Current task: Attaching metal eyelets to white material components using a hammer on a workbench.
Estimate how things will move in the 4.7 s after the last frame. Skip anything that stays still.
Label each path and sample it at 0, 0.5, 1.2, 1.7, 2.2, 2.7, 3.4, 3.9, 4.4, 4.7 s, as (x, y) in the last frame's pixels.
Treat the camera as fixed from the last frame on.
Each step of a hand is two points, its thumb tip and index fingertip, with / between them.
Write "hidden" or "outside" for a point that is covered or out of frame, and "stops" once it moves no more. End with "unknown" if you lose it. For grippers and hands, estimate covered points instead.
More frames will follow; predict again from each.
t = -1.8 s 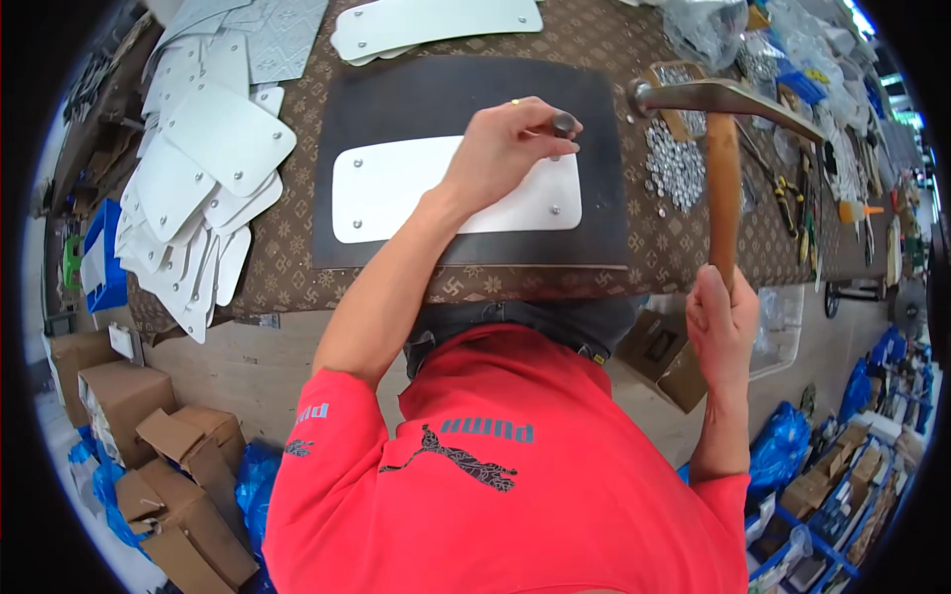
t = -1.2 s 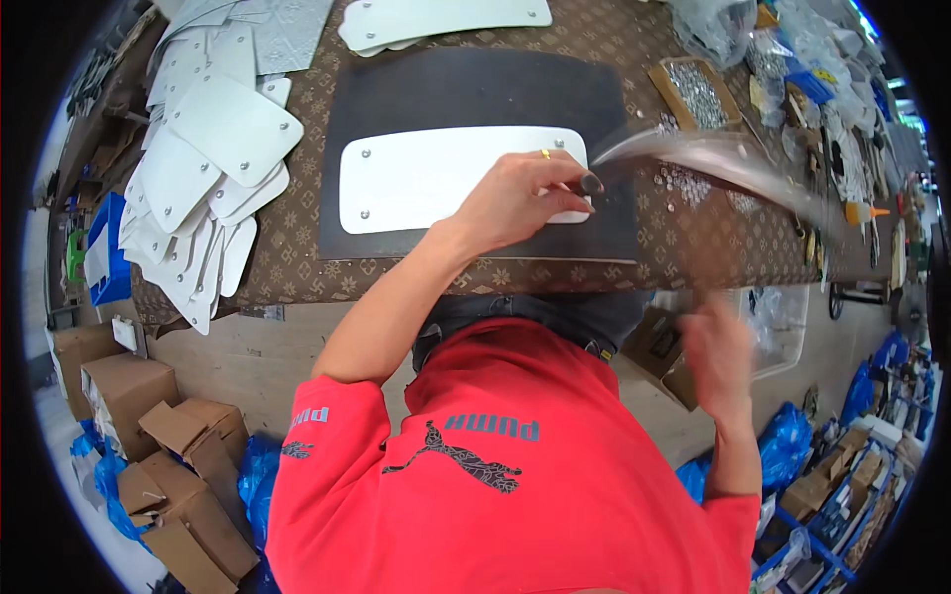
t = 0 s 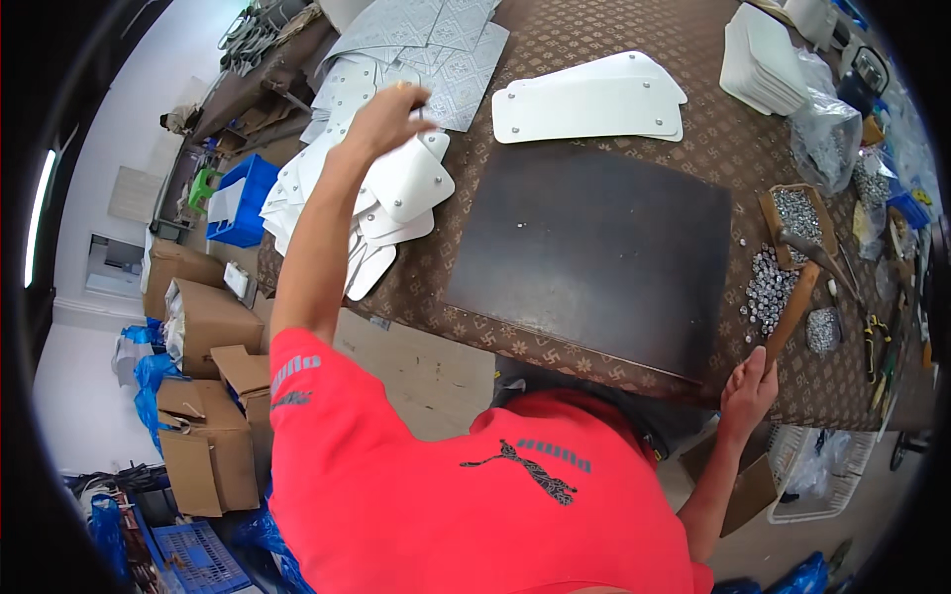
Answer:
wooden-handled hammer: (796, 301) (794, 293) (801, 297) (757, 159) (642, 232) (833, 457) (846, 328) (747, 321) (855, 384) (724, 385)
metal setting punch: (418, 105) (457, 148) (534, 241) (503, 205) (490, 213) (491, 261) (678, 244) (686, 256) (674, 318) (668, 316)
white studded panel: (406, 175) (388, 158) (587, 287) (578, 278) stops
left hand: (435, 128)/(423, 100) (400, 204)/(398, 183) (542, 259)/(540, 239) (510, 222)/(510, 208) (503, 231)/(502, 219) (497, 276)/(498, 263) (680, 265)/(683, 252) (681, 269)/(690, 259) (667, 330)/(678, 319) (667, 326)/(679, 319)
right hand: (763, 346)/(750, 368) (763, 342)/(751, 364) (769, 346)/(756, 369) (720, 299)/(702, 315) (644, 317)/(647, 340) (694, 387)/(672, 391) (786, 409)/(762, 426) (729, 390)/(727, 402) (778, 457)/(765, 462) (707, 444)/(710, 461)

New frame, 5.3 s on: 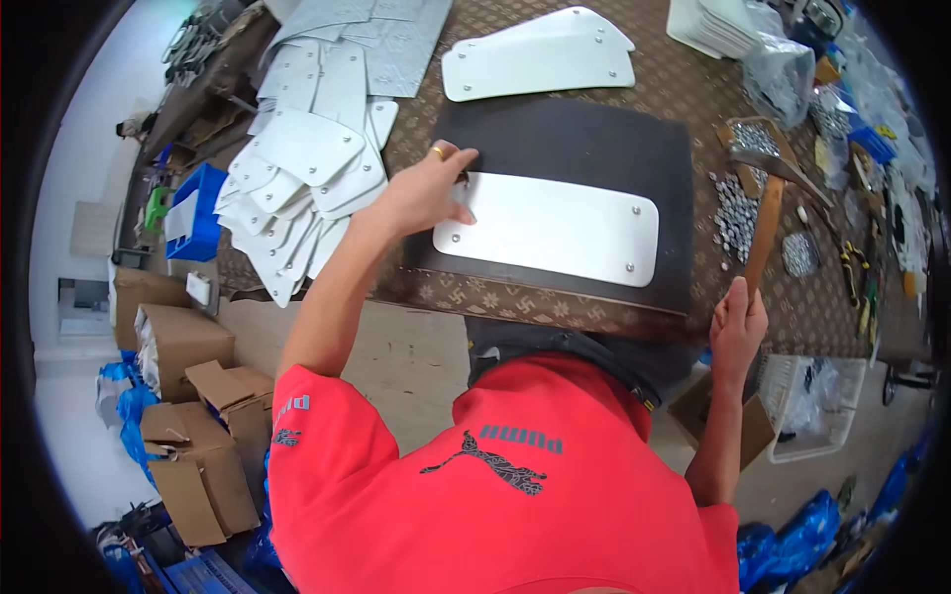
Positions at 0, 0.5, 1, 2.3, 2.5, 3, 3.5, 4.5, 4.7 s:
wooden-handled hammer: (765, 226) (767, 226) (776, 224) (647, 181) (722, 67) (616, 178) (866, 368) (868, 250) (873, 269)
metal setting punch: (462, 177) (413, 49) (319, 182) (458, 173) (463, 171) (443, 181) (460, 231) (652, 184) (654, 190)
white studded panel: (545, 229) (529, 74) (530, 55) stops
white studded panel: (308, 146) (308, 146) (304, 144) (545, 234) stops
left hand: (471, 204)/(469, 160) (444, 75)/(430, 56) (323, 191)/(313, 162) (470, 185)/(467, 172) (470, 190)/(469, 177) (459, 197)/(458, 184) (461, 248)/(462, 234) (653, 202)/(657, 190) (648, 206)/(656, 193)
right hand: (740, 278)/(730, 303) (738, 268)/(726, 290) (749, 269)/(733, 291) (656, 250)/(655, 274) (686, 209)/(674, 237) (624, 277)/(633, 294) (765, 398)/(717, 373) (823, 299)/(803, 312) (805, 310)/(790, 320)

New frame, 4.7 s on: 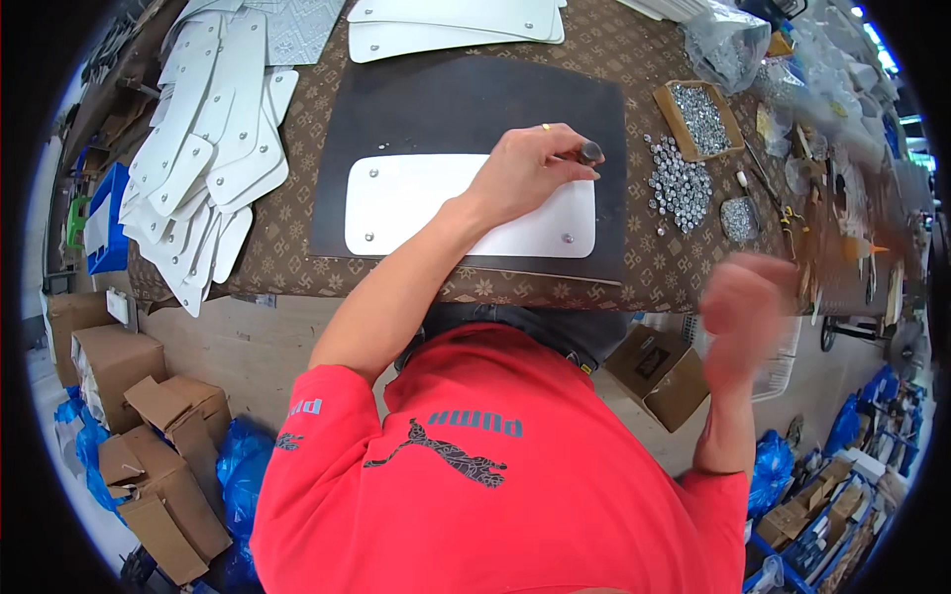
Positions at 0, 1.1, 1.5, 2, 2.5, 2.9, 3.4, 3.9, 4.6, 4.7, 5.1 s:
wooden-handled hammer: (840, 252) (732, 277) (729, 213) (719, 205) (718, 206) (718, 207) (717, 210) (706, 232) (713, 227) (713, 222) (691, 226)
metal setting punch: (590, 153) (585, 203) (370, 167) (287, 11) (169, 176) (144, 155) (342, 176) (349, 62) (343, 119) (356, 146) (374, 135)
white studded panel: (467, 205) (467, 205) (475, 204) (439, 11) (448, 11) stops
white studded panel: (175, 104) (175, 104) (175, 104) (175, 104) (190, 97) (205, 91) (470, 147) (463, 143) (463, 143) (464, 145) (472, 153)
left hand: (583, 170)/(592, 157) (587, 225)/(593, 213) (382, 181)/(373, 144) (322, 21)/(303, 9) (186, 168)/(168, 165) (146, 143)/(146, 124) (363, 183)/(373, 154) (367, 56)/(364, 50) (353, 139)/(346, 134) (361, 161)/(356, 148) (372, 146)/(373, 127)
right hand: (764, 287)/(747, 296) (699, 320)/(694, 346) (698, 242)/(687, 269) (690, 233)/(678, 254) (689, 237)/(682, 257) (687, 235)/(681, 255) (686, 237)/(683, 256) (671, 259)/(663, 268) (679, 253)/(673, 269) (680, 251)/(675, 270) (662, 256)/(656, 278)

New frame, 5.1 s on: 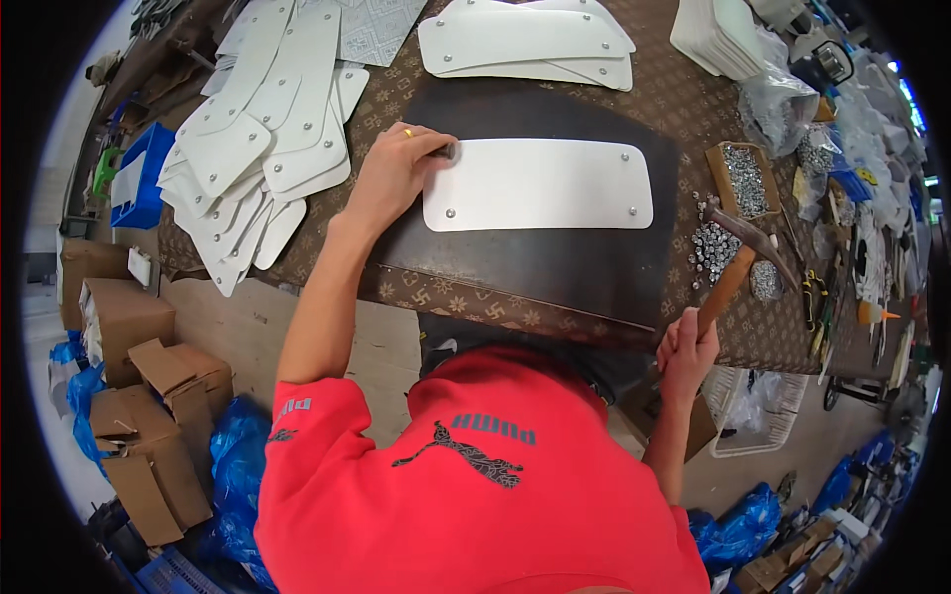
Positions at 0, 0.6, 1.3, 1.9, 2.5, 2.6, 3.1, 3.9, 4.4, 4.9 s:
wooden-handled hammer: (727, 285) (655, 206) (645, 157) (587, 198) (783, 271) (781, 264) (727, 195) (713, 252) (729, 261) (735, 260)
metal setting punch: (447, 150) (451, 126) (443, 143) (475, 191) (640, 129) (641, 134) (655, 140) (657, 188) (456, 144) outside
white studded panel: (538, 184) (547, 183) (547, 183) (547, 183) (547, 183) (547, 183) (547, 183) (547, 183) (543, 184) (546, 41)
left hand: (444, 161)/(447, 142) (462, 137)/(465, 124) (457, 155)/(458, 143) (475, 208)/(478, 194) (649, 140)/(647, 133) (648, 148)/(646, 142) (657, 158)/(650, 147) (657, 203)/(656, 196) (466, 175)/(455, 142) (448, 9)/outside
right hand: (697, 309)/(688, 328) (642, 264)/(637, 273) (631, 242)/(636, 255) (592, 262)/(601, 275) (744, 311)/(734, 324) (750, 307)/(741, 319) (718, 248)/(720, 271) (696, 309)/(701, 320) (696, 294)/(694, 311) (701, 287)/(697, 302)

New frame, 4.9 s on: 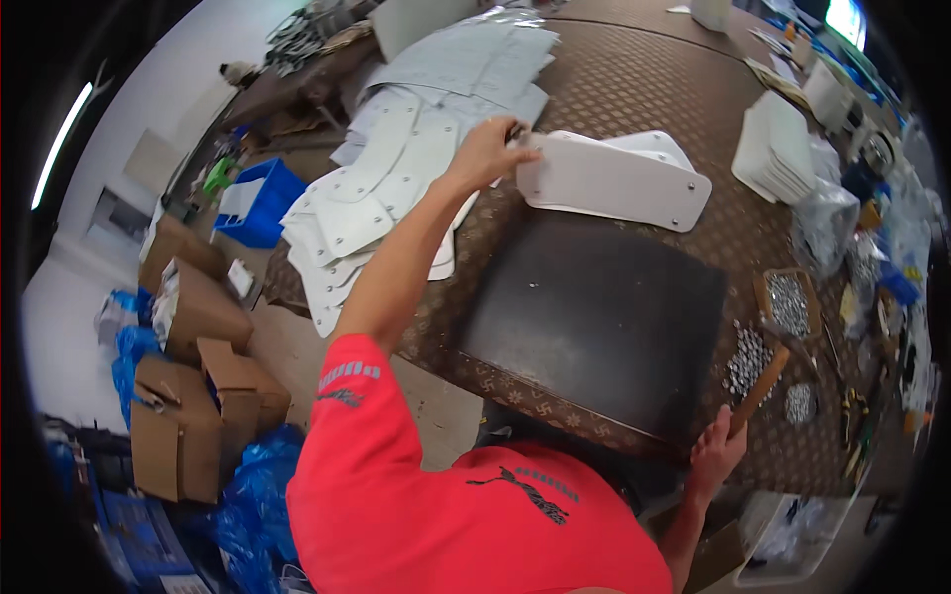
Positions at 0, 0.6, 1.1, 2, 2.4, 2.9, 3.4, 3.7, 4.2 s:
wooden-handled hammer: (762, 382) (756, 378) (757, 388) (722, 341) (849, 403) (683, 311) (591, 345) (766, 353) hidden
metal setting punch: (514, 134) (369, 186) (376, 211) (526, 259) (551, 269) (503, 296) (515, 314) (605, 309) (685, 350)
white studded panel: (374, 148) (386, 148) (433, 134) (580, 348) stops
left hand: (534, 150)/(520, 136) (376, 191)/(363, 189) (368, 208)/(380, 189) (533, 272)/(533, 260) (551, 282)/(551, 270) (511, 312)/(514, 298) (516, 330)/(519, 317) (609, 329)/(614, 315) (679, 367)/(687, 357)
right hand: (728, 408)/(723, 422) (724, 404)/(720, 419) (723, 411)/(720, 426) (680, 387)/(680, 401) (772, 385)/(759, 406) (651, 375)/(653, 392) (600, 397)/(618, 408) (708, 416)/(708, 428) (806, 537)/(804, 542)

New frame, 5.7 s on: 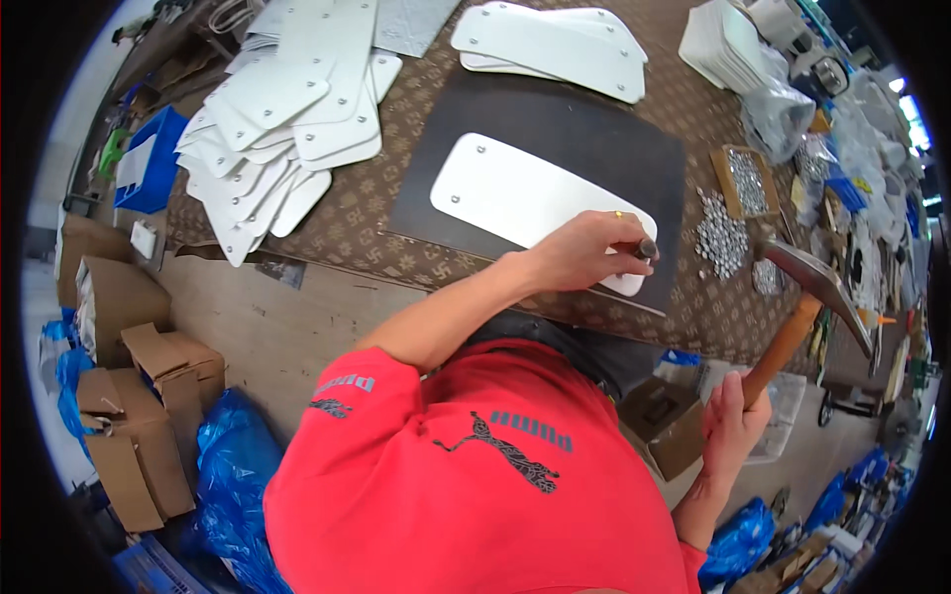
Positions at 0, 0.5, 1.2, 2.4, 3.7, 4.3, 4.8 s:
wooden-handled hammer: (785, 339) (743, 267) (736, 272) (730, 253) (583, 127) (851, 130) (723, 181)
metal setting punch: (645, 249) (480, 155) (341, 44) (663, 234) (498, 108) (455, 146) (540, 128)
white studded panel: (538, 205) (541, 222) (547, 58) stops
white studded panel: (275, 92) (275, 92) (275, 92) (537, 185) stops
left hand: (636, 270)/(646, 256) (478, 184)/(479, 153) (354, 55)/(334, 39) (665, 253)/(658, 227) (496, 120)/(493, 109) (461, 167)/(464, 155) (558, 151)/(558, 135)
right hand: (721, 370)/(720, 384) (708, 289)/(705, 305) (698, 288)/(696, 301) (699, 272)/(695, 287) (594, 184)/(610, 201) (708, 160)/(700, 192) (687, 249)/(687, 266)

